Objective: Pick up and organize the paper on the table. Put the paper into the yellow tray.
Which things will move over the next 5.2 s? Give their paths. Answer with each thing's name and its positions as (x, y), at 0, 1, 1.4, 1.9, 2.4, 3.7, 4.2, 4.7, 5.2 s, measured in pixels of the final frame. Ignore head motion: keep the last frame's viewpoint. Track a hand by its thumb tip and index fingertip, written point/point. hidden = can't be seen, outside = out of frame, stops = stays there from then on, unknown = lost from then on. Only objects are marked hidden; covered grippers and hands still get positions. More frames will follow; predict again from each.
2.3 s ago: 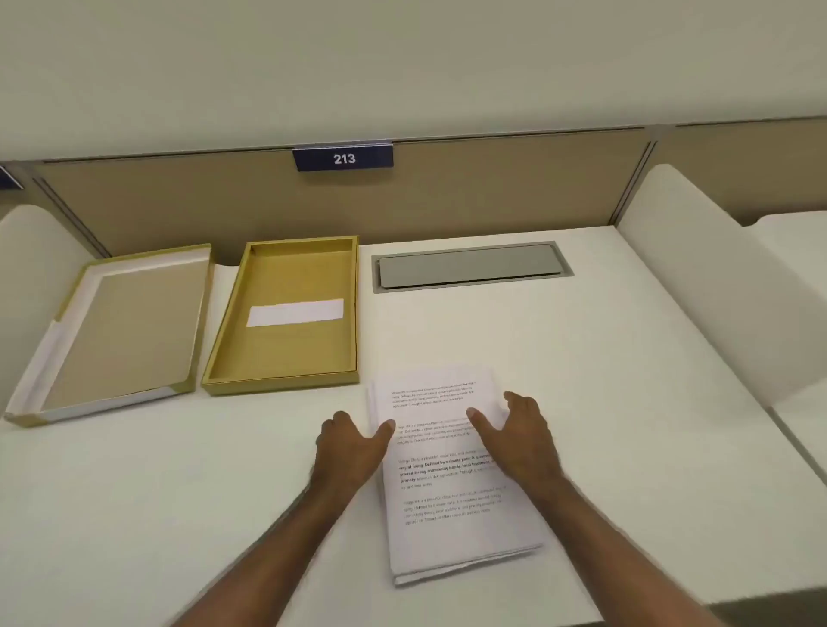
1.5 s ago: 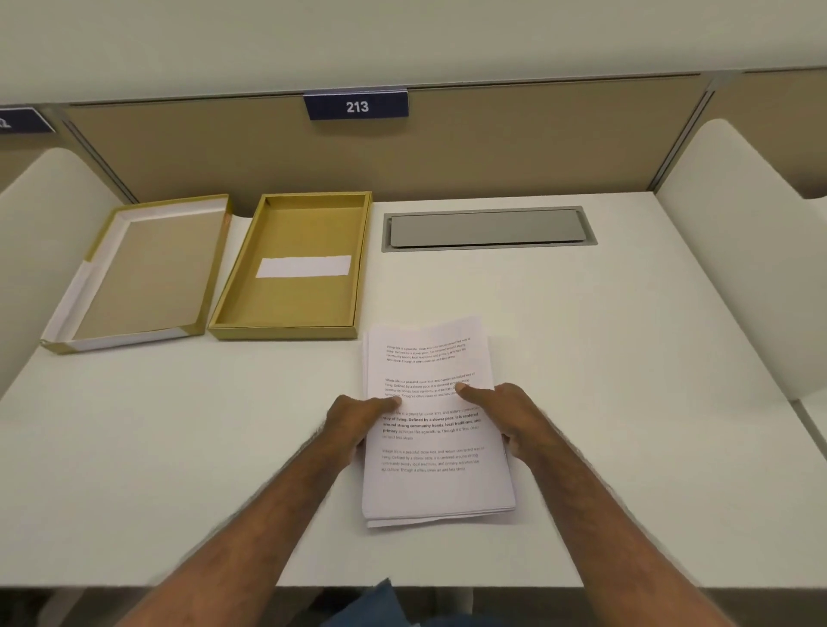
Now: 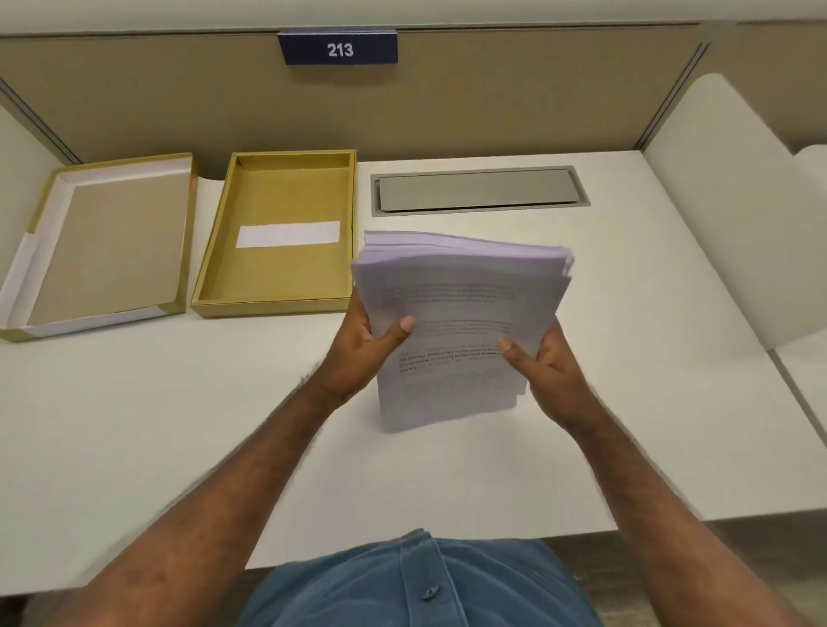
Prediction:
stack of printed paper: (455, 330) (467, 297) (460, 293) (463, 299) (445, 288) (273, 222) (273, 223) (269, 219) (265, 218)
left hand: (410, 322)/(392, 277) (417, 308)/(392, 260) (406, 331)/(395, 286) (404, 345)/(401, 304) (371, 334)/(377, 320) (258, 260)/(244, 251) (254, 219)/(241, 216) (256, 242)/(238, 229) (246, 296)/(228, 229)
right hand: (505, 339)/(511, 304) (501, 321)/(512, 292) (497, 331)/(501, 301) (501, 320)/(516, 288) (480, 338)/(480, 314) (300, 245)/(338, 237) (290, 208)/(327, 204) (290, 217)/(330, 216) (312, 294)/(322, 238)

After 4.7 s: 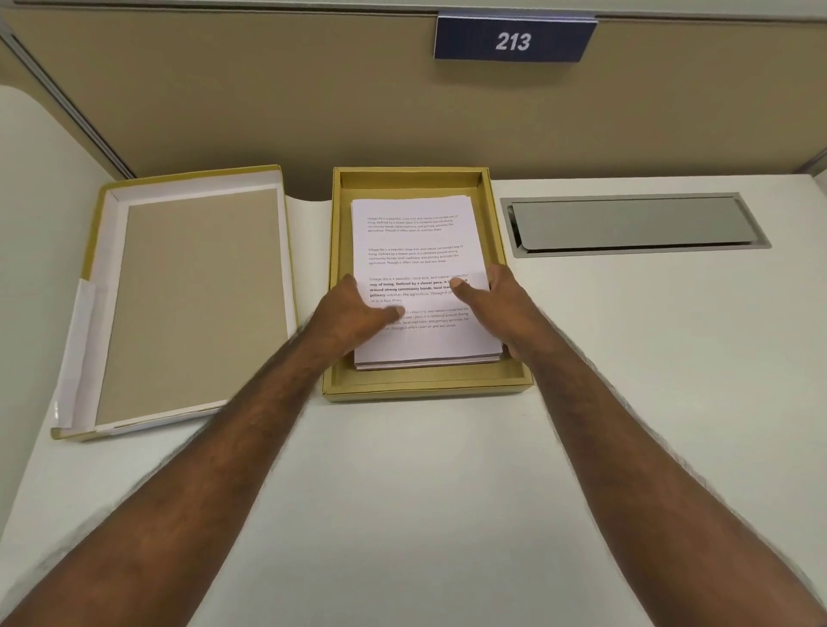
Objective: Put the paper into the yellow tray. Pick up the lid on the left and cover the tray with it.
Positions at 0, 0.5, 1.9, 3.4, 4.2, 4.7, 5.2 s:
yellow box lid: (187, 299) (187, 299) (187, 299) (187, 299) (187, 299) (187, 299) (134, 266)
left hand: (403, 307)/(365, 281) (383, 374)/(359, 285) (405, 230)/(386, 196) (403, 364)/(373, 278) (148, 383)/(161, 406) (147, 421)/(164, 429) (158, 381)/(135, 380)
right hand: (450, 275)/(481, 264) (469, 373)/(475, 296) (441, 249)/(445, 187) (442, 371)/(437, 281) (336, 355)/(342, 300) (249, 410)/(227, 394) (204, 390)/(218, 360)

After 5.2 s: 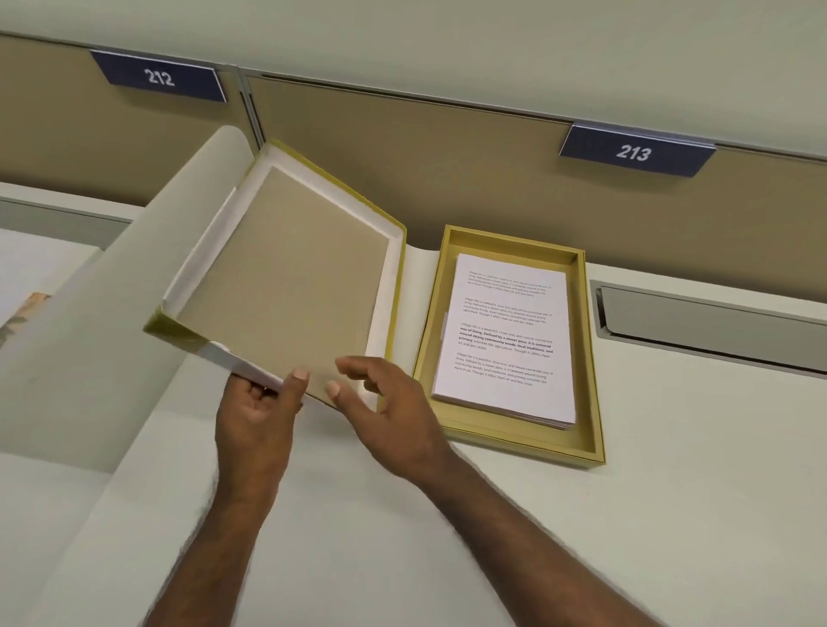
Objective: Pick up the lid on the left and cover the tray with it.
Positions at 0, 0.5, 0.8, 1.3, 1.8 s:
yellow box lid: (287, 271) (444, 267) (490, 306) (505, 329) (503, 331)
left hand: (298, 366)/(280, 361) (409, 385)/(396, 334) (481, 417)/(473, 360) (431, 379)/(416, 375) (408, 383)/(416, 414)
right hand: (331, 383)/(338, 362) (525, 276)/(493, 272) (601, 333)/(582, 324) (603, 386)/(606, 386) (602, 414)/(607, 417)

